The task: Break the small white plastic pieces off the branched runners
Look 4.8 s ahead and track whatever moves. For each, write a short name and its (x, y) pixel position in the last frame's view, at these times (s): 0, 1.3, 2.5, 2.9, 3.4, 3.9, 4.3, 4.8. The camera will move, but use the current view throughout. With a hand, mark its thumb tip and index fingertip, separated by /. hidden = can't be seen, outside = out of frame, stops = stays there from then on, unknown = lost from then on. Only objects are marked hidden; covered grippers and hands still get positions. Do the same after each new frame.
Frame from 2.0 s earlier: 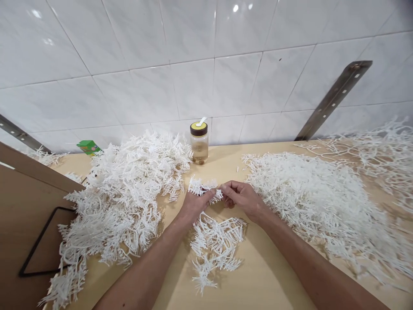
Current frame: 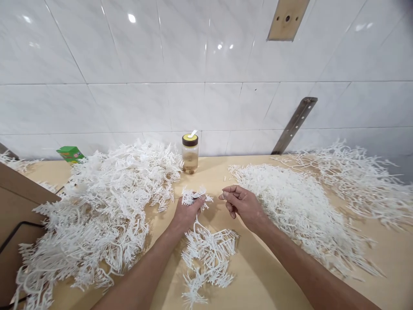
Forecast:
white branched plastic runner: (205, 243) (218, 264) (216, 266) (219, 268) (217, 268) (216, 264) stops
left hand: (208, 195)/(203, 204) (227, 210)/(222, 211) (222, 212)/(220, 217) (223, 215)/(223, 218) (224, 216)/(222, 218) (224, 211)/(217, 214) stops
right hand: (224, 192)/(225, 193) (229, 215)/(224, 215) (226, 213)/(225, 219) (228, 215)/(224, 219) (227, 215)/(224, 219) (232, 210)/(234, 212) (229, 210)/(227, 216) (224, 215)/(225, 223)

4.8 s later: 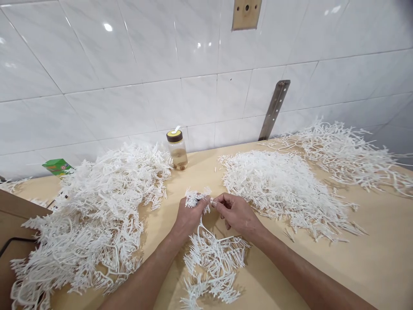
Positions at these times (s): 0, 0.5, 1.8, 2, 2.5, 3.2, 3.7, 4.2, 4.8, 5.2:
white branched plastic runner: (210, 248) (214, 250) (213, 248) (213, 247) (213, 248) (213, 251) (212, 249) (218, 251) (214, 248) (216, 249)
left hand: (212, 196)/(208, 201) (212, 198)/(207, 203) (212, 196)/(205, 208) (213, 197)/(204, 210) (212, 198)/(208, 205) (216, 200)/(212, 207) (214, 198)/(210, 204) (211, 204)/(210, 207) (214, 197)/(208, 209) (215, 199)/(211, 206)
right hand: (213, 202)/(215, 210) (213, 205)/(216, 211) (214, 202)/(217, 210) (216, 200)/(218, 209) (213, 202)/(217, 209) (212, 208)/(218, 216) (211, 206)/(216, 215) (214, 207)/(217, 215) (224, 195)/(224, 196) (209, 208)/(213, 215)

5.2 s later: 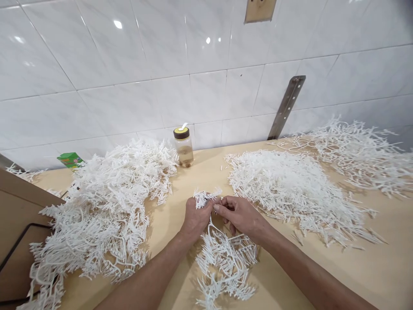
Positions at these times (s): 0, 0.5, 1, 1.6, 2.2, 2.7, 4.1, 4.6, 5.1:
left hand: (221, 196)/(216, 203) (221, 197)/(215, 202) (222, 203)/(218, 205) (218, 204)/(216, 203) (221, 202)/(219, 202) (224, 196)/(219, 205) (221, 194)/(214, 200) (221, 195)/(214, 198) (219, 193)/(216, 199)
right hand: (215, 206)/(218, 213) (220, 208)/(222, 213) (222, 208)/(219, 211) (214, 204)/(218, 211) (222, 199)/(222, 204) (217, 204)/(219, 209) (218, 207)/(216, 213) (217, 206)/(219, 214) (218, 205)/(220, 216)

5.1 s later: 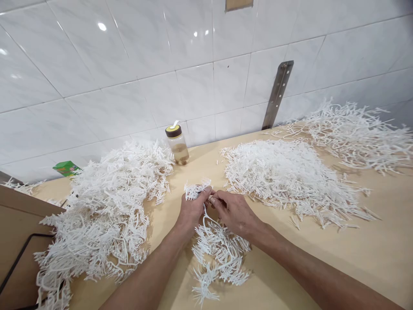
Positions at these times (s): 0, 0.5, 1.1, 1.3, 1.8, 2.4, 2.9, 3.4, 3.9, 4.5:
white branched plastic runner: (215, 239) (213, 238) (207, 233) (207, 236) (210, 238) (212, 238) (215, 240) (214, 238) (219, 242) (213, 237)
left hand: (213, 187)/(212, 194) (207, 184)/(206, 194) (210, 188)/(203, 201) (216, 192)/(206, 206) (213, 189)/(210, 201) (216, 189)/(210, 204) (217, 190)/(210, 208) (217, 189)/(208, 204) (222, 193)/(211, 211) (215, 190)/(211, 200)
right hand: (214, 199)/(217, 210) (218, 195)/(221, 206) (227, 186)/(223, 187) (218, 189)/(217, 193) (215, 191)/(219, 198) (217, 192)/(221, 202) (218, 195)/(221, 198) (216, 197)/(220, 194) (227, 197)/(226, 194) (219, 192)/(217, 195)

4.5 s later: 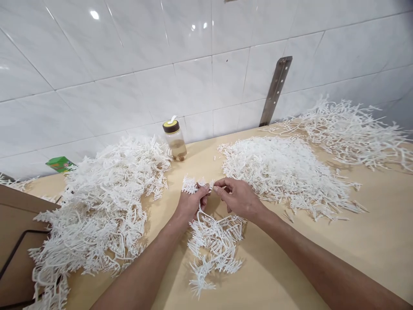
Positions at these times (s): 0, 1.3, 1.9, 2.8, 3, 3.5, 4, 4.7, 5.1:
left hand: (212, 185)/(208, 195) (215, 187)/(209, 199) (215, 189)/(209, 201) (213, 186)/(208, 197) (213, 187)/(207, 198) (225, 194)/(213, 201) (214, 189)/(203, 205) (214, 186)/(204, 201) (213, 185)/(202, 203)
right hand: (216, 187)/(215, 190) (226, 184)/(224, 185) (215, 189)/(214, 191) (225, 186)/(222, 186) (223, 182)/(223, 185) (217, 188)/(219, 194) stops

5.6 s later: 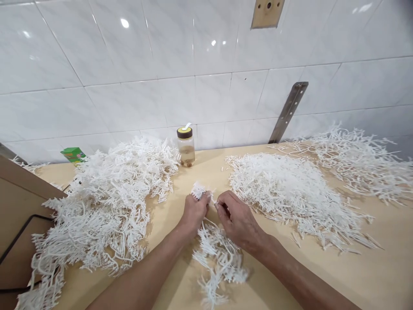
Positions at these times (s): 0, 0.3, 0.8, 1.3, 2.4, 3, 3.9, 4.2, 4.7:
white branched plastic runner: (214, 241) (209, 234) (214, 242) (215, 245) (218, 241) (222, 247) (222, 250) stops
left hand: (213, 193)/(203, 207) (213, 188)/(201, 204) (218, 193)/(206, 210) (219, 198)/(209, 215) (222, 195)/(209, 209) (221, 200)/(219, 205) (229, 203)/(218, 213) stops
right hand: (220, 205)/(219, 213) (229, 199)/(228, 201) (224, 199)/(223, 202) (222, 201)/(223, 204) (231, 196)/(232, 196) (221, 200)/(222, 205) (231, 197)/(230, 204) (235, 198)/(231, 195) (226, 199)/(225, 205)

